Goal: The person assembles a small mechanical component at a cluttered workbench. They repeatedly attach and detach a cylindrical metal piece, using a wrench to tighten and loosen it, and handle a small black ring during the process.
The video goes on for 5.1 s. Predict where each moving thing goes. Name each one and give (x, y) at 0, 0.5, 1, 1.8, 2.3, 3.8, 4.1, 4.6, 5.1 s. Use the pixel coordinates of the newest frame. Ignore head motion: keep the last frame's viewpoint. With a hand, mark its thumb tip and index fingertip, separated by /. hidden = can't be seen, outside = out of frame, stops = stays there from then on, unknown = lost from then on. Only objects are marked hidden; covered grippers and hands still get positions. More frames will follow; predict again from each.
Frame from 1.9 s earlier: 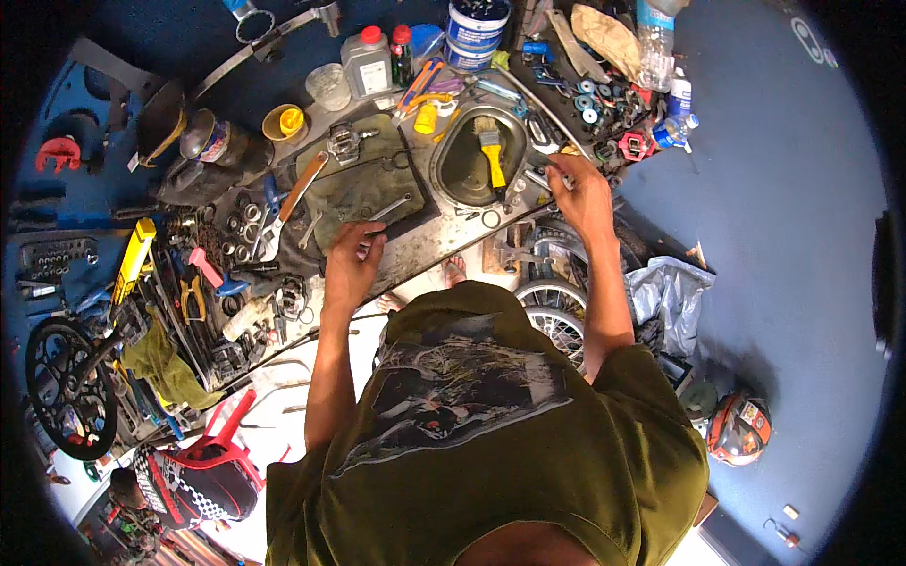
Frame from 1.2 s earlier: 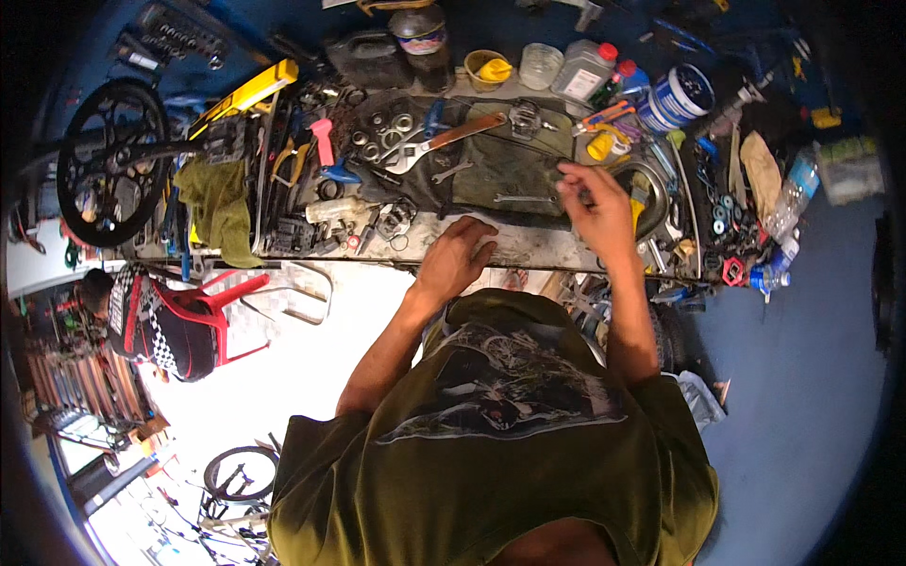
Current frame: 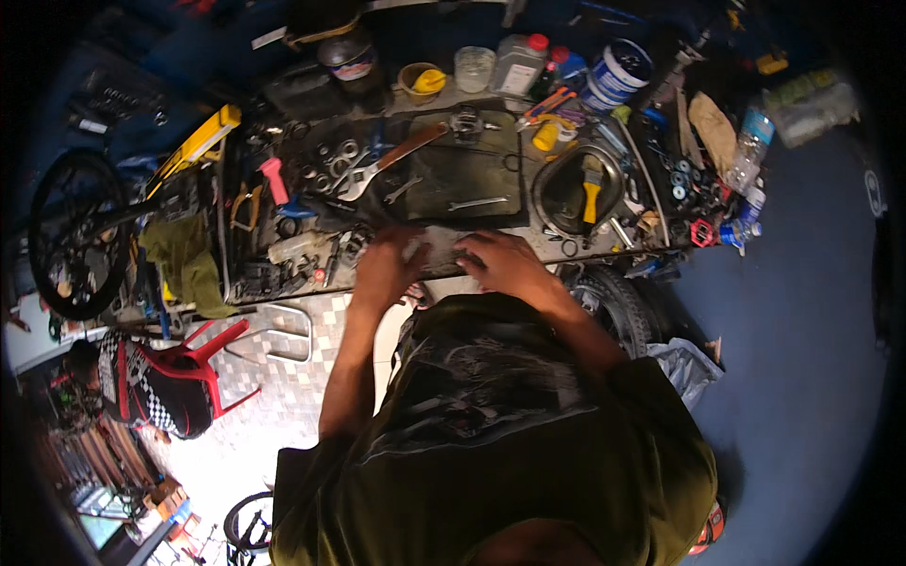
cylindrical metal spindle: hidden hidden hidden hidden (458, 181) (448, 205) (446, 199) (438, 188) (445, 216)
left hand: (421, 249)/(415, 235) (425, 242)/(421, 225) (468, 244)/(469, 226) (472, 243)/(472, 229) (441, 209)/(466, 196) (424, 232)/(417, 217) (424, 222)/(413, 204) (419, 211)/(405, 187) (421, 238)/(422, 235)
right hand: (463, 264)/(460, 246) (494, 229)/(497, 213) (646, 211)/(650, 204) (659, 185)/(656, 185) (461, 208)/(474, 189) (495, 194)/(481, 170) (493, 187)/(483, 166) (476, 186)/(483, 171) (475, 211)/(472, 189)

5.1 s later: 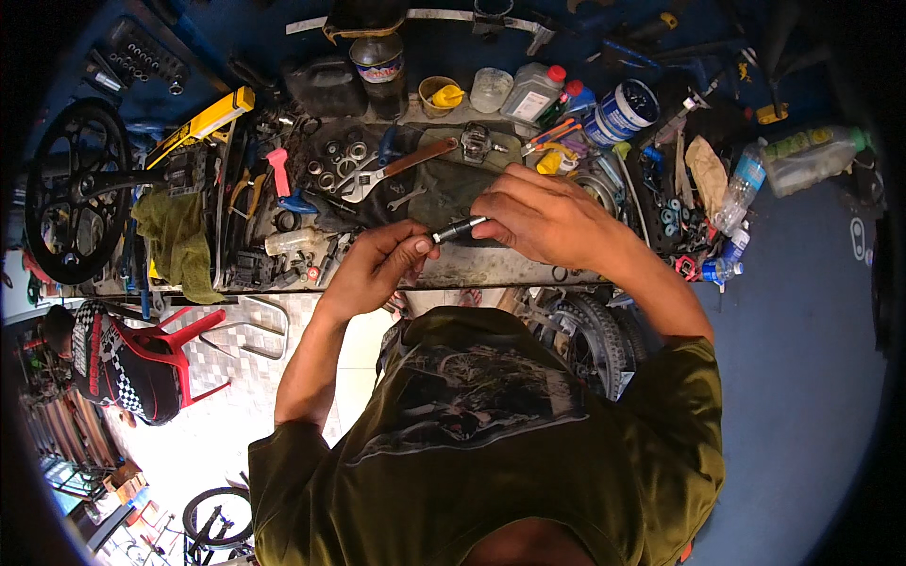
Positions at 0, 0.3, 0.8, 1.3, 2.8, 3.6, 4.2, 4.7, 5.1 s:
cylindrical metal spindle: (456, 229) (451, 229) (462, 252) (453, 266) (484, 213) (469, 200) (457, 197) (450, 199) (451, 206)
small open-end wrench: (406, 198) (406, 198) (406, 198) (406, 198) hidden hidden (445, 224) (436, 215) (438, 221)
left hand: (428, 248)/(429, 246) (431, 241)/(424, 222) (432, 258)/(433, 262) (437, 277)/(435, 272) (413, 202)/(412, 198) (407, 185)/(403, 174) (440, 224)/(441, 202) (425, 211)/(428, 218) (427, 216)/(430, 222)
right hand: (486, 228)/(486, 207) (479, 230)/(486, 223) (483, 258)/(486, 242) (476, 265)/(481, 266) (482, 224)/(482, 206) (460, 213)/(475, 199) (467, 212)/(466, 188) (462, 211)/(463, 188) (462, 215)/(458, 194)

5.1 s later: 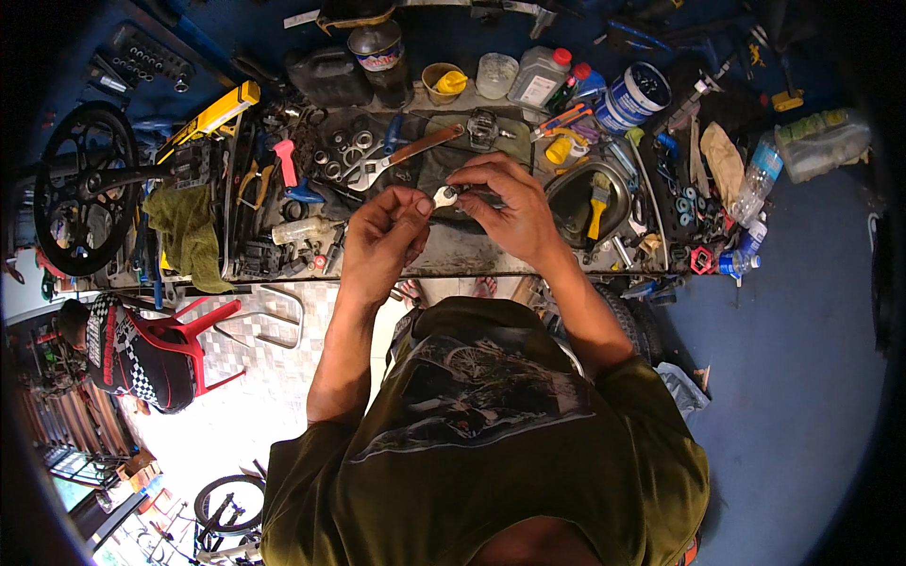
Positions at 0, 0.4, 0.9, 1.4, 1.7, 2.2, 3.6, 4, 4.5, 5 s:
cylindrical metal spindle: (452, 191) (442, 204) (435, 219) (439, 221) (442, 222) stops
adjustable wrench with orange-brown handle: (405, 153) (405, 153) (405, 153) (405, 153) (398, 156) (395, 155) (488, 211) stops
left hand: (424, 201)/(428, 207) (428, 210)/(425, 201) (426, 224)/(426, 214) (431, 230)/(430, 220) (433, 231)/(434, 229) stops
right hand: (463, 200)/(459, 179) (451, 211)/(445, 193) (441, 225)/(443, 211) (472, 183)/(469, 166) (430, 159)/(412, 145) (423, 158)/(412, 138) (484, 214)/(480, 204) (484, 214)/(484, 210) (484, 216)/(490, 213) (478, 222)/(483, 214)

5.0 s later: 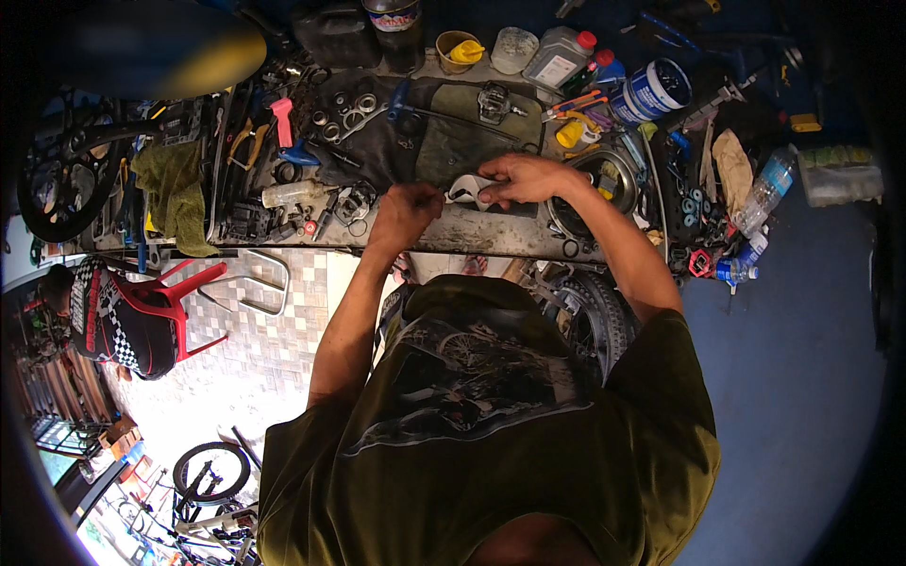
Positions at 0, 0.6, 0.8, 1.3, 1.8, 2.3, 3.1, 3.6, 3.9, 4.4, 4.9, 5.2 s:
adjustable wrench with orange-brown handle: (495, 190) (497, 191) (496, 190) (491, 195) (487, 213) (489, 215) (488, 179) (488, 175) (487, 180) (489, 191) stops
right hand: (481, 198)/(485, 191) (482, 198)/(485, 187) (480, 200)/(483, 181) (474, 203)/(477, 192) (465, 209)/(466, 206) (479, 211)/(476, 212) (479, 187)/(486, 188) (475, 190)/(485, 188) (468, 190)/(480, 187) (470, 201)/(480, 198) stops

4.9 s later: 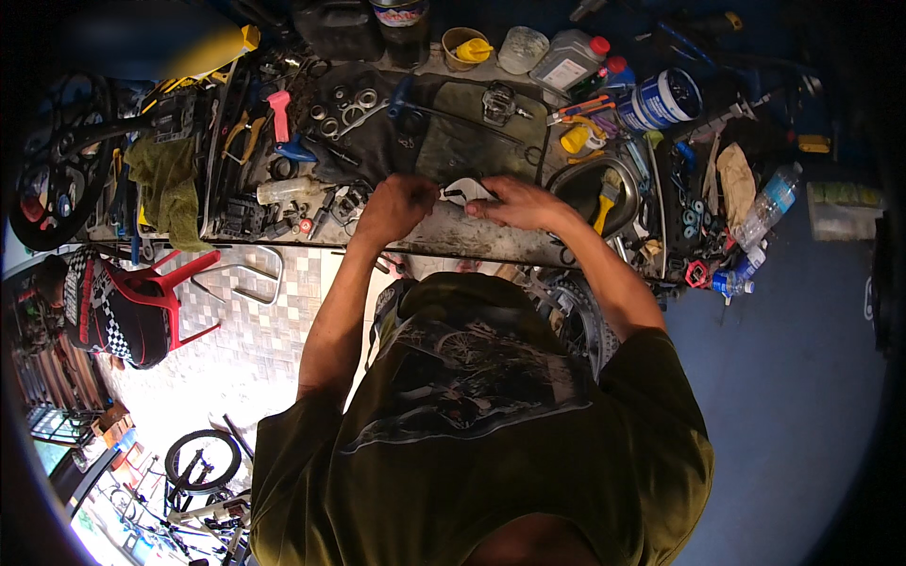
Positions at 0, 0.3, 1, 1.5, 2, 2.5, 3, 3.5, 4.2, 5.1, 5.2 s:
cylindrical metal spindle: (443, 194) (445, 194) (442, 197) (442, 190) (442, 190) (438, 183) (434, 175) (434, 178) (457, 187) (450, 166) (447, 164)
adjustable wrench with orange-brown handle: (488, 198) (491, 199) (486, 210) (483, 212) (480, 213) (485, 221) (515, 166) stops
small open-end wrench: hidden hidden hidden hidden hidden hidden hidden hidden (380, 192) (365, 167) (362, 167)
left hand: (432, 196)/(431, 194) (435, 193)/(435, 193) (436, 199)/(434, 198) (436, 198)/(435, 198) (438, 199)/(436, 202) (439, 208)/(442, 183) (435, 175)/(432, 175) (424, 169)/(427, 159) (434, 183)/(451, 162) (429, 163)/(435, 145) (429, 162)/(435, 144)
right hand: (466, 208)/(483, 204) (465, 206)/(480, 202) (469, 209)/(469, 210) (462, 211)/(468, 218) (461, 213)/(463, 220) (457, 209)/(460, 211) (494, 155)/(491, 141) (464, 143)/(464, 128) (501, 186)/(475, 250) (481, 199)/(470, 207) (478, 198)/(468, 202)

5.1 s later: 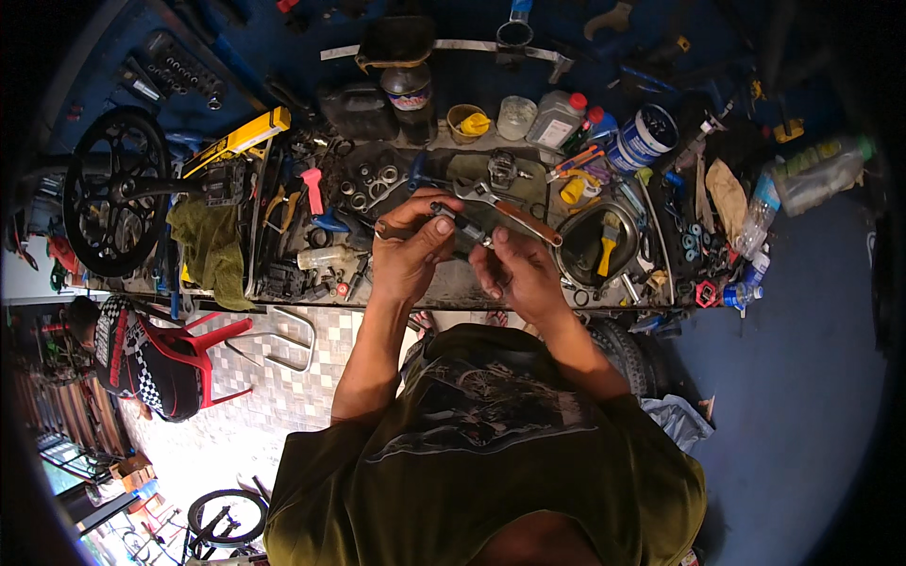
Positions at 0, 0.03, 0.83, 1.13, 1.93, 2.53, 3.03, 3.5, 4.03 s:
cylindrical metal spindle: (463, 225) (461, 223) (469, 236) (474, 239) (464, 235) (467, 232) (468, 211) (471, 238) (473, 246)
small open-end wrench: (396, 229) (394, 229) (404, 244) (411, 249) (408, 240) (404, 237) hidden hidden hidden
left hand: (446, 223)/(449, 209) (446, 222)/(449, 208) (471, 244)/(469, 217) (479, 249)/(478, 219) (478, 239)/(451, 213) (457, 218)/(459, 209) (475, 237)/(477, 230) (465, 257)/(444, 245) (473, 263)/(448, 247)
right hand: (491, 249)/(483, 257) (488, 249)/(481, 254) (483, 257)/(476, 244) (490, 247)/(470, 244) (476, 260)/(483, 239) (483, 267)/(485, 257) (475, 259)/(472, 246) (511, 245)/(503, 214) (506, 257)/(508, 229)

